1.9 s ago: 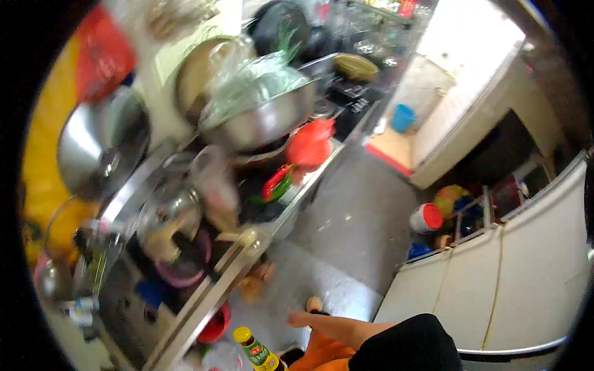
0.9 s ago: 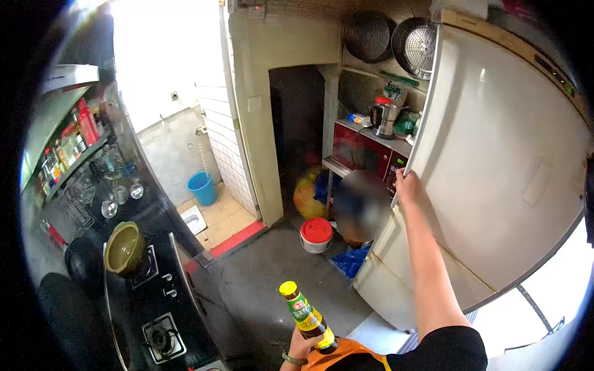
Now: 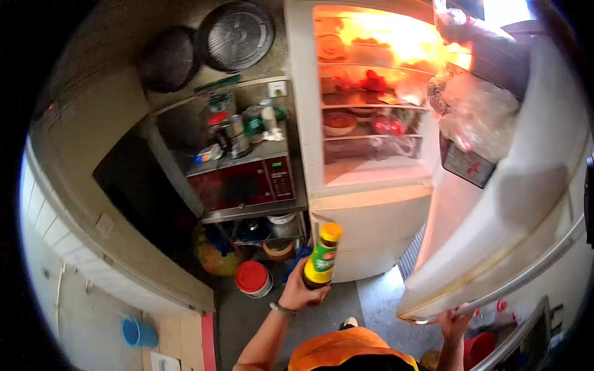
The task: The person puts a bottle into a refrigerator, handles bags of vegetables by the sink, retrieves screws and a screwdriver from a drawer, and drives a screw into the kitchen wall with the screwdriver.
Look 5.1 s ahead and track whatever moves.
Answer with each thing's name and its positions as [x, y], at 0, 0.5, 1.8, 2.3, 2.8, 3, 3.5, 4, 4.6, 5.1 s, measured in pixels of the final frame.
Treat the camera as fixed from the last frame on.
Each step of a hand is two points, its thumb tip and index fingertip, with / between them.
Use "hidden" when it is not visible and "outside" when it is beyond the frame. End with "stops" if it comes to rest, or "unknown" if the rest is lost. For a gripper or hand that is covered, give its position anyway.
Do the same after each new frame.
sauce bottle with yellow cap: [321, 260] [450, 180] [424, 126] [413, 114] hidden hidden hidden hidden hidden hidden
upper refrigerator door: [506, 185] [520, 199] [522, 179] [523, 196] [448, 164] [383, 118] [383, 118] hidden hidden hidden
left hand: [329, 286]/[317, 259] [432, 185]/[446, 162] [431, 140]/[427, 122] [417, 185]/[422, 166] [332, 293]/[346, 280] [319, 291]/[332, 286] [369, 286]/[377, 280] [421, 359]/[429, 361] unknown
right hand: [480, 301]/[459, 306] [525, 302]/[515, 299] [528, 272]/[521, 274] [500, 291]/[494, 290] [353, 271]/[359, 269] [329, 255]/[338, 243] [382, 350]/[388, 350] outside unknown

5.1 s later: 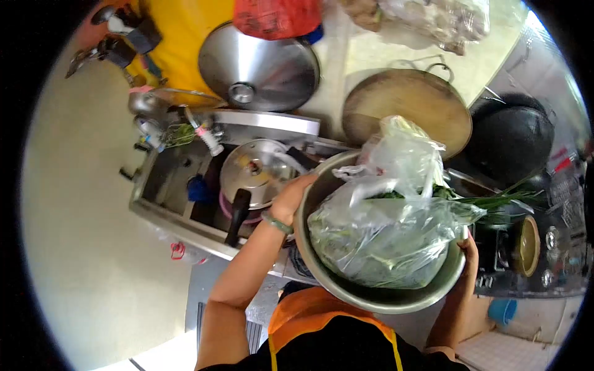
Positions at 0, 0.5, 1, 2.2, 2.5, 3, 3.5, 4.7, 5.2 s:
large steel basin of vegetables: [379, 232] [379, 237] [292, 275] [156, 221] [157, 214] [156, 213] [155, 213] [172, 204] [170, 204]
plastic bag of long beans: [408, 158] [408, 158] [408, 158] [408, 158] [173, 178] [159, 184] [167, 152] [342, 159] [300, 168]
left hand: [316, 173]/[329, 178] [308, 181]/[316, 174] [213, 212]/[230, 205] [126, 228]/[127, 218] [124, 218]/[127, 207] [125, 216]/[128, 205] [124, 216]/[127, 205] [126, 216]/[130, 212] unknown
right hand: [462, 244]/[457, 223] [462, 258]/[459, 247] [447, 317]/[453, 297] [194, 201]/[197, 199] [134, 168]/[131, 162] [93, 167]/[97, 167] [64, 138]/[67, 144] unknown

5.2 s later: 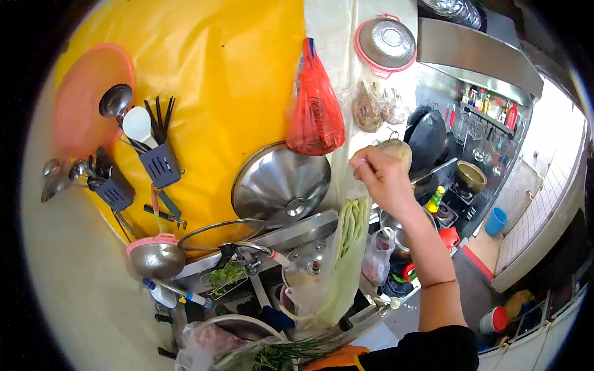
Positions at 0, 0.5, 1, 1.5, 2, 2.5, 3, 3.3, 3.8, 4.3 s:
large steel basin of vegetables: [232, 358] [238, 358] outside outside outside outside outside [208, 355] [210, 340] [205, 333]
plastic bag of long beans: [326, 258] [318, 273] [285, 261] [243, 296] [235, 299] [278, 294] [284, 290] [293, 289] [306, 285] [298, 283]

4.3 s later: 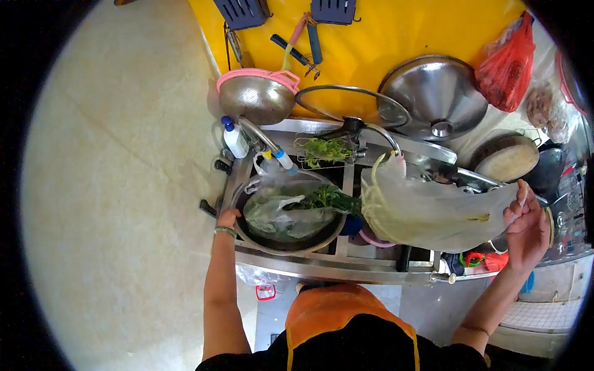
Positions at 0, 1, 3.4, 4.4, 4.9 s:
large steel basin of vegetables: [289, 211] [294, 226] hidden hidden hidden
plastic bag of long beans: [432, 211] [292, 219] hidden hidden hidden
left hand: [238, 214]/[237, 212] [236, 259]/[232, 250] [416, 347]/[415, 349] outside outside
right hand: [544, 215]/[524, 182] [342, 186]/[334, 185] outside outside outside

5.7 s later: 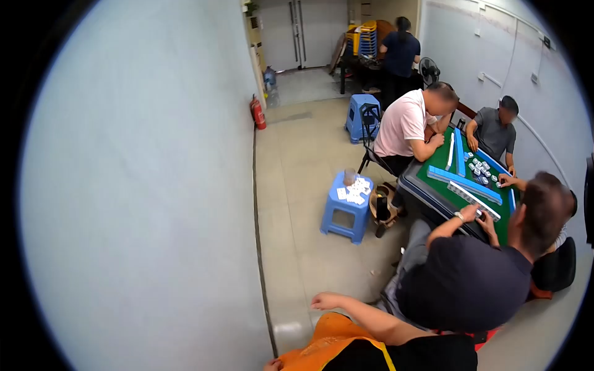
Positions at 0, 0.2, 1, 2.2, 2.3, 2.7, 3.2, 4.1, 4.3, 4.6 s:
left hand: [280, 354]/[281, 352] [269, 297]/[270, 296] [264, 130]/[263, 133] [276, 80]/[277, 81] [281, 72]/[281, 75] [275, 73]/[276, 74] [278, 72]/[278, 73] [264, 48]/[262, 47] stops
right hand: [313, 306]/[315, 305] [328, 241]/[330, 244] [326, 152]/[326, 154] [314, 77]/[313, 77] [310, 72]/[310, 72] [282, 56]/[282, 57] [262, 52]/[261, 52] [273, 50]/[272, 50] [272, 45]/[271, 47] [270, 43]/[269, 44]

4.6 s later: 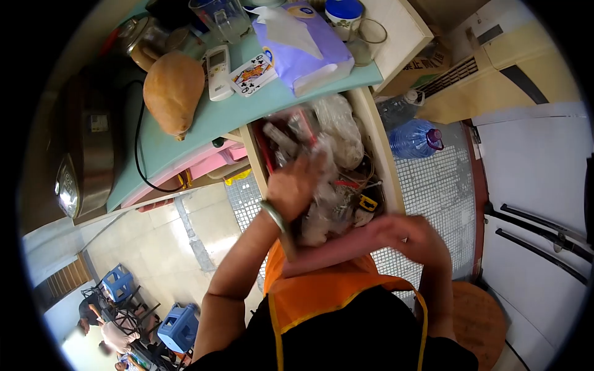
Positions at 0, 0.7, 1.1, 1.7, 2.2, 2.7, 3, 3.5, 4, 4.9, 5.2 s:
crumpled clear plastic bag: [316, 167] [319, 203] [328, 226] [327, 231] [333, 229] [333, 230] [335, 228] [332, 231] [299, 145] [299, 153] [299, 153]
whitish plastic bag: [341, 130] [341, 130] [341, 130] [341, 130] [336, 136] [359, 150] [360, 154] [350, 144] [356, 144] [368, 145] [367, 142]
small red plastic basket: [283, 148] [283, 148] [283, 148] [283, 148] [283, 148] [283, 148] [283, 148] [299, 183] [294, 162] [290, 150] [290, 150]
clear bag of screws: [342, 199] [342, 199] [342, 199] [342, 199] [342, 199] [342, 199] [342, 199] [342, 199] [342, 199] [372, 191] [372, 194]
small blue and white tape roll: hidden hidden [317, 199] [290, 192] [290, 192] [290, 192] [290, 192] [290, 192] hidden hidden hidden
left hand: [312, 179]/[325, 152] [332, 227]/[342, 207] [347, 258]/[358, 241] [352, 263]/[356, 242] [354, 264]/[358, 242] [353, 265]/[355, 242] [352, 264]/[356, 241] [334, 244]/[345, 230] [280, 152]/[280, 130] [275, 180]/[276, 161] [320, 211]/[325, 194]
right hand: [381, 241]/[374, 229] [327, 178]/[322, 169] [334, 192]/[331, 185] [338, 207]/[337, 204] [319, 156]/[314, 129] [371, 169]/[366, 157] [383, 185]/[380, 171] [326, 177]/[339, 175] [320, 141]/[323, 138] [396, 188]/[390, 189] [410, 185]/[395, 178]

